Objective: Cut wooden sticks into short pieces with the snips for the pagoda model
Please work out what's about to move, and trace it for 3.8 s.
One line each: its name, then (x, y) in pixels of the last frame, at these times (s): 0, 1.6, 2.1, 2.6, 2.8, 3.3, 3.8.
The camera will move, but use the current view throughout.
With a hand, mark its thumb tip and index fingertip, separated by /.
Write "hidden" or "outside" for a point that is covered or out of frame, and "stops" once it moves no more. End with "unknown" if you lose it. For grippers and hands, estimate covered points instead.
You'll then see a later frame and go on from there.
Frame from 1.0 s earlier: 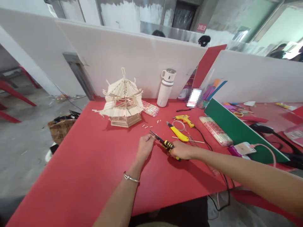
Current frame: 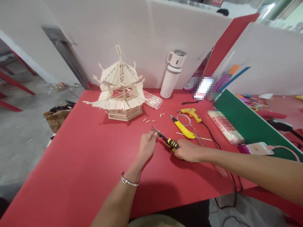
black and yellow snips: (172, 144) hidden (173, 149) (170, 154) stops
thin wooden stick: (155, 133) (154, 133) (145, 128) (149, 131) (153, 132) stops
clear plastic ruler: (204, 145) (204, 145) (204, 145) (204, 145) (217, 157) (188, 172) (164, 165)
left hand: (157, 133)/(158, 139) (158, 132)/(156, 136) (149, 128)/(147, 130) (152, 129)/(151, 131) (156, 130)/(154, 132) (157, 131)/(156, 134) (155, 129)/(153, 133)

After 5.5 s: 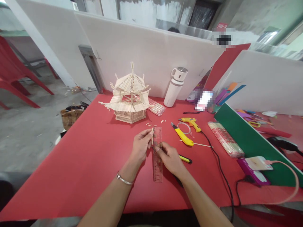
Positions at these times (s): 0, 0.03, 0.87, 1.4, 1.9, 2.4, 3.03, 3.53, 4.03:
black and yellow snips: (183, 160) (183, 160) (183, 160) (167, 158) (179, 153) (166, 148) (167, 147) (166, 150) (169, 144)
clear plastic ruler: (158, 154) (158, 154) (185, 160) (200, 163) stops
left hand: (156, 131)/(155, 131) (156, 131)/(155, 131) (157, 132)/(155, 133) (153, 130)/(150, 131) (155, 131)/(153, 132) (157, 133)/(156, 136) (156, 135)/(155, 138) (155, 136)/(155, 141) (155, 133)/(153, 139)

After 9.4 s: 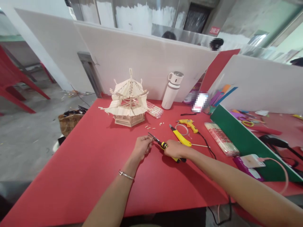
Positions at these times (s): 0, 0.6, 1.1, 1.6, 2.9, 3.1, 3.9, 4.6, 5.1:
thin wooden stick: (152, 140) (152, 138) (152, 140) (153, 139) (153, 140) (153, 140) (152, 139) (146, 136) (147, 137)
left hand: (154, 138)/(153, 141) (153, 139)/(153, 144) (155, 137)/(154, 142) (155, 138)/(154, 141) (154, 139)/(154, 142) (154, 139)/(154, 142) (153, 138)/(153, 141) (147, 137)/(148, 138) (148, 137)/(148, 139)

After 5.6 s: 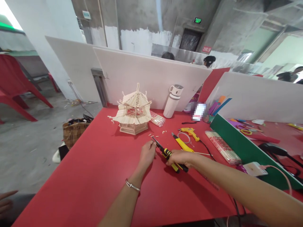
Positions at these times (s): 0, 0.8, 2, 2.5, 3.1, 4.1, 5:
black and yellow snips: (168, 154) hidden (170, 155) (169, 155) (168, 155) (168, 154) (168, 144)
thin wooden stick: (152, 144) (154, 144) (154, 145) (153, 145) (154, 145) (152, 145) (158, 130)
left hand: (155, 144)/(156, 149) (154, 146)/(156, 150) (156, 146)/(157, 149) (155, 145)/(157, 149) (154, 145)/(156, 151) (155, 145)/(156, 150) (162, 143)/(159, 139)

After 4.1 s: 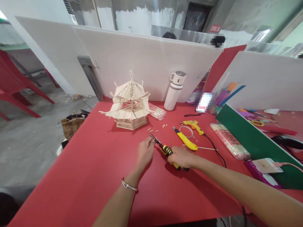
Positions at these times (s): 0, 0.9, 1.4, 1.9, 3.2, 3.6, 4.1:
black and yellow snips: (168, 151) (167, 140) (160, 138) (158, 138) (164, 135) (167, 138) (165, 138)
thin wooden stick: (151, 141) (156, 125) (151, 129) (159, 132) (158, 119) hidden hidden
left hand: (153, 140)/(154, 146) (160, 140)/(157, 134) (166, 145)/(161, 134) (165, 143)/(161, 134) (171, 145)/(163, 131) (174, 150)/(164, 133) (165, 145)/(162, 135)
right hand: (171, 162)/(173, 161) (166, 150)/(165, 149) (156, 148)/(154, 138) (154, 154)/(153, 140) (158, 148)/(155, 140) (158, 145)/(155, 143) (157, 146)/(157, 144)

